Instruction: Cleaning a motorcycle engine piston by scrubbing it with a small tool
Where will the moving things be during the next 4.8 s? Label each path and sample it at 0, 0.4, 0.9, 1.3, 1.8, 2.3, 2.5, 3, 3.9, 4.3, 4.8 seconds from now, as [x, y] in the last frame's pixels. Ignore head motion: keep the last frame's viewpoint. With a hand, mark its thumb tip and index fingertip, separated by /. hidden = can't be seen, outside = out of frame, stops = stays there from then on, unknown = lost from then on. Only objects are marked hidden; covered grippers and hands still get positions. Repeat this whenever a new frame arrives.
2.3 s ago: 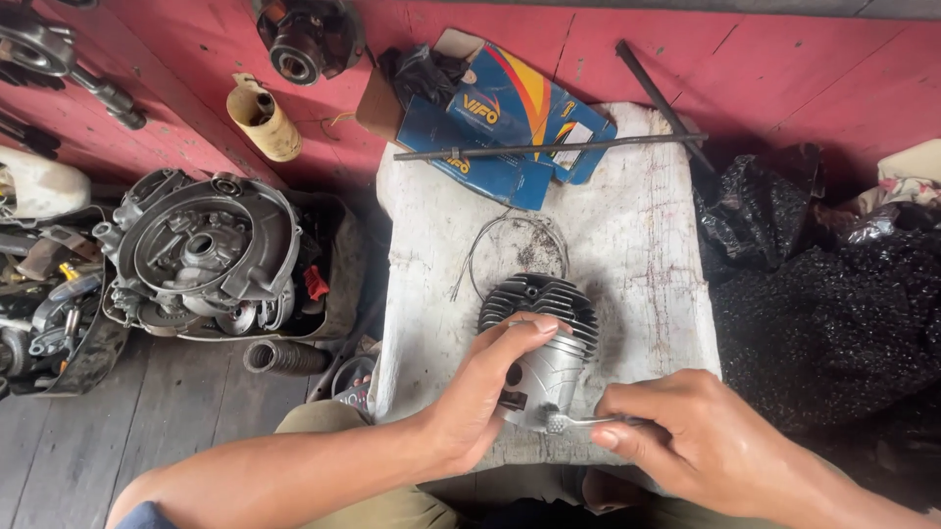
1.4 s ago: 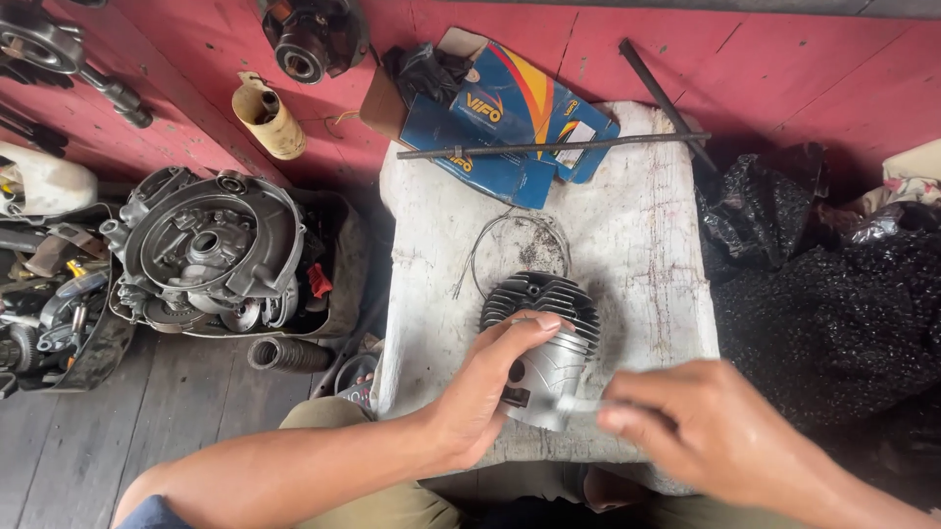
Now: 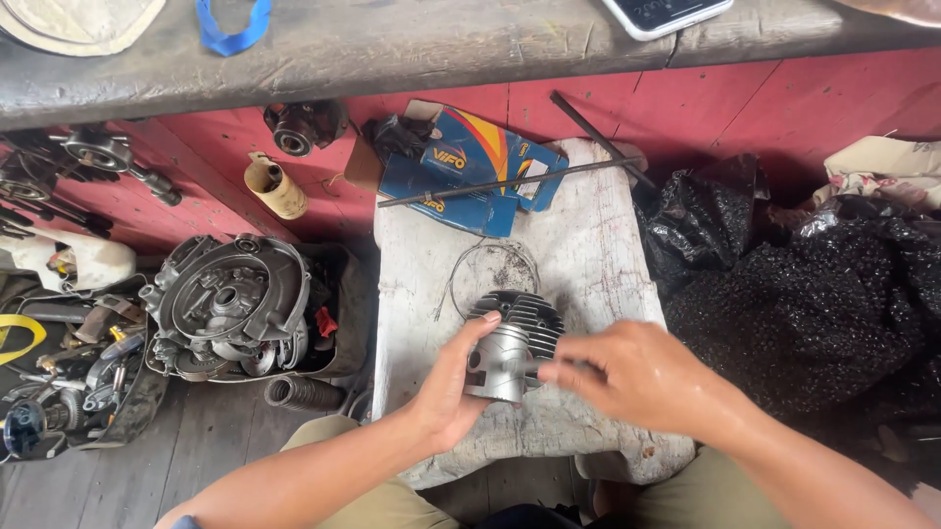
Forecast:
silver engine piston: [498, 363] [500, 360] [506, 360] [504, 353] [504, 353] [494, 357] [490, 362] [494, 355] [497, 310] [478, 304] [482, 311]
small toothbrush-style brush: [541, 369] [543, 368] [547, 337] [532, 379] [540, 374] [543, 342] [544, 351] [523, 388] [558, 285] [541, 320] [564, 315]
left hand: [498, 314]/[522, 328] [499, 310]/[522, 326] [504, 309]/[527, 322] [501, 306]/[520, 325] [499, 307]/[522, 321] [494, 307]/[522, 323] [494, 315]/[517, 327] [497, 314]/[508, 327] [484, 253]/[516, 275] [459, 267]/[502, 265] [491, 282]/[510, 279]
right hand: [546, 376]/[575, 385] [548, 373]/[580, 375] [554, 347]/[585, 352] [538, 388]/[571, 392] [539, 381]/[572, 386] [547, 347]/[562, 356] [542, 363]/[562, 369] [527, 398]/[556, 400] [564, 282]/[583, 310] [544, 318]/[573, 339] [568, 307]/[589, 332]

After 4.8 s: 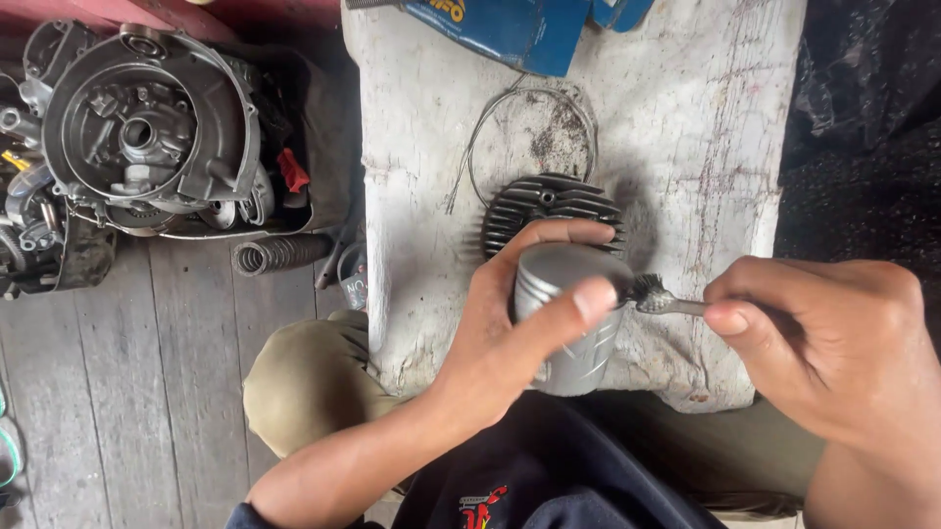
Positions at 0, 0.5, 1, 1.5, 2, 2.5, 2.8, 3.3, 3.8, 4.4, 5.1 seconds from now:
silver engine piston: [568, 316] [600, 314] [575, 327] [574, 338] [581, 337] [570, 330] [581, 341] [575, 333] [573, 335] [579, 372] [605, 396]
small toothbrush-style brush: [688, 306] [690, 313] [677, 327] [648, 343] [652, 328] [615, 375] [628, 370] [623, 357] [653, 307] [650, 348] [679, 412]
left hand: [603, 291]/[612, 239] [659, 359]/[609, 239] [633, 342]/[627, 233] [604, 305]/[598, 279] [596, 281]/[617, 255] [568, 268]/[603, 265] [584, 277]/[614, 275] [569, 269]/[608, 273] [569, 270]/[607, 267] [575, 303]/[618, 304] [606, 324]/[624, 316]
right hand: [714, 313]/[719, 330] [728, 317]/[730, 351] [700, 343]/[701, 359] [666, 348]/[679, 361] [663, 338]/[682, 350] [624, 383]/[653, 397] [640, 377]/[662, 388] [630, 366]/[656, 384] [669, 318]/[683, 336] [671, 359]/[687, 374] [693, 473]/[716, 447]

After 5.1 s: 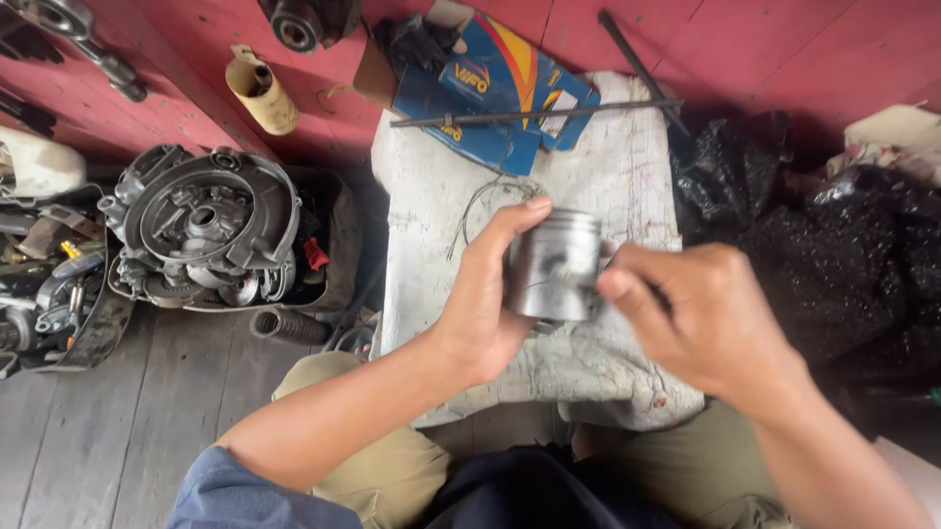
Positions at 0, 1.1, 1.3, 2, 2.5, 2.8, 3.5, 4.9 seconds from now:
silver engine piston: [556, 266] [534, 314] stops
small toothbrush-style brush: [598, 272] [574, 348] [599, 310] [580, 342] [598, 310] [597, 308] [567, 363] [593, 304]
left hand: [547, 204]/[560, 219] [559, 272]/[558, 276] [543, 269]/[551, 269] [553, 272]/[554, 279] stops
right hand: [605, 284]/[632, 313] [587, 339]/[615, 359] [613, 312]/[634, 337] [585, 346]/[618, 360] [607, 308]/[629, 334] [608, 308]/[634, 333] [572, 364]/[598, 378] [601, 304]/[627, 331]

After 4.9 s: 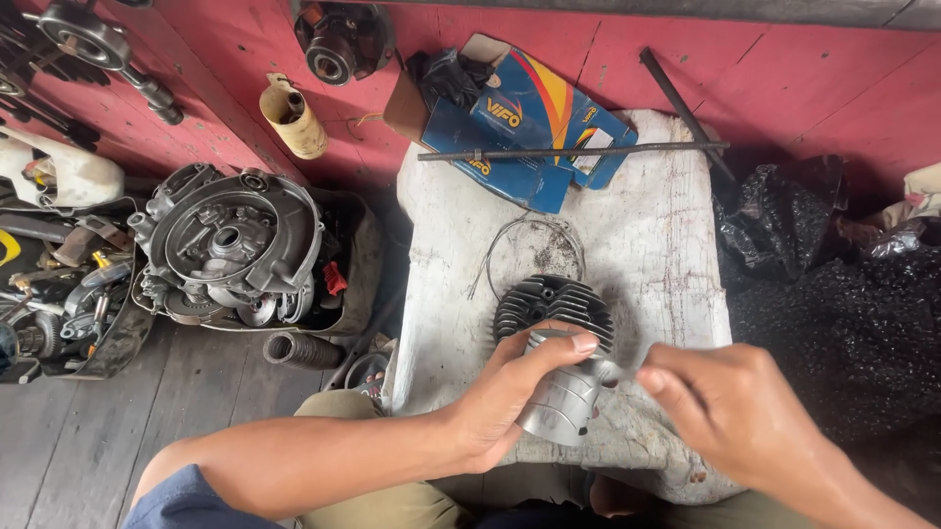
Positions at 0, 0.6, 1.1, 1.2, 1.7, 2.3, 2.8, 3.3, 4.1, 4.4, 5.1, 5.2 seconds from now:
small toothbrush-style brush: [632, 373] [635, 365] [588, 446] [630, 371] [620, 391] [636, 387] [604, 428] [627, 395] [633, 380] [635, 375] [619, 399] [610, 415]
right hand: [642, 376]/[670, 407] [646, 366]/[668, 400] [593, 442]/[624, 450] [642, 372]/[663, 400] [628, 393]/[652, 417] [652, 390]/[676, 415] [613, 429]/[641, 440] [635, 399]/[663, 430] [646, 382]/[675, 410] [648, 380]/[677, 406] [627, 399]/[655, 424] [620, 416]/[652, 433]

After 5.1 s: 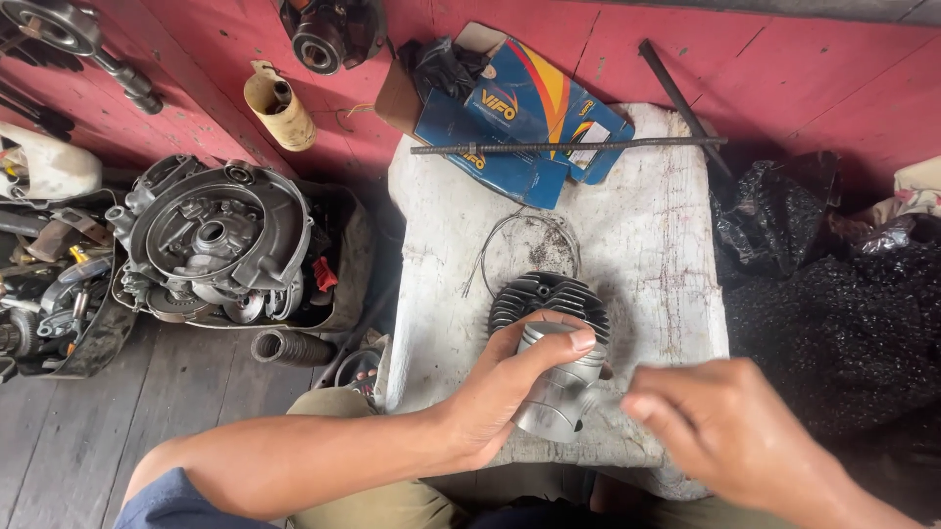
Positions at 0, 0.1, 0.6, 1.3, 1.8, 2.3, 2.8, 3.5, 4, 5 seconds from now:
silver engine piston: [559, 382] [562, 383] [560, 378] [564, 385] [562, 391] [564, 390] [578, 389] [564, 383] [564, 375] [573, 380]
small toothbrush-style brush: [617, 400] [609, 416] [598, 430] [642, 361] [626, 410] [612, 444] [626, 418] [647, 374] [612, 423] [614, 428]
left hand: [586, 333]/[583, 338] [592, 334]/[588, 342] [585, 332]/[587, 337] [567, 319]/[600, 341] [577, 334]/[577, 344] [551, 329]/[600, 337] [582, 343]/[605, 340] [569, 326]/[594, 335] [587, 338]/[591, 335] [590, 347]/[603, 343]
right hand: [627, 400]/[654, 425] [619, 417]/[651, 434] [608, 432]/[644, 447] [646, 380]/[671, 411] [643, 412]/[665, 440] [629, 446]/[656, 455] [642, 419]/[670, 445] [667, 380]/[697, 417] [624, 421]/[646, 442] [631, 426]/[653, 445]

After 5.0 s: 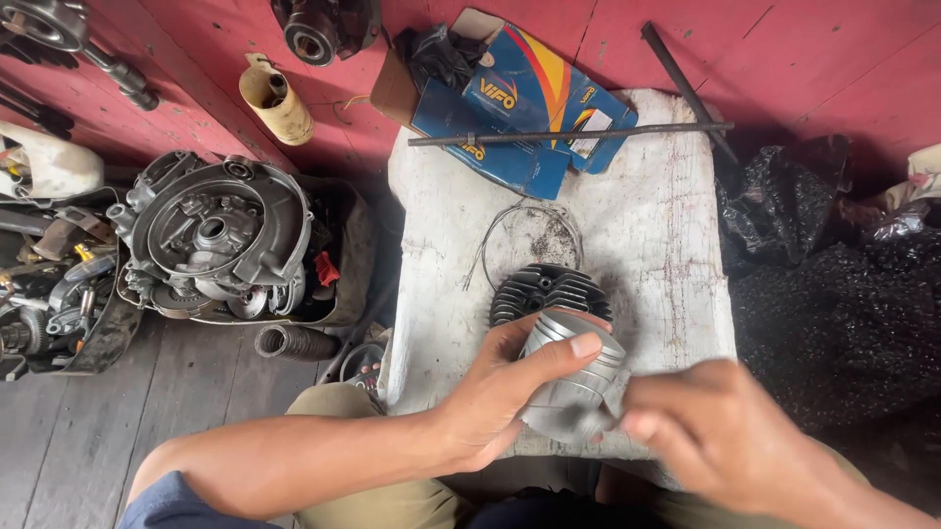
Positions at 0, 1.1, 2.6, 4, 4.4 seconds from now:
small toothbrush-style brush: [616, 422] [646, 357] [639, 369] [639, 363] [626, 379]
left hand: [590, 340]/[604, 336] [583, 322]/[614, 353] stops
right hand: [633, 420]/[655, 439] [665, 358]/[691, 396] [651, 371]/[663, 400] [657, 366]/[679, 402] [640, 379]/[648, 402]

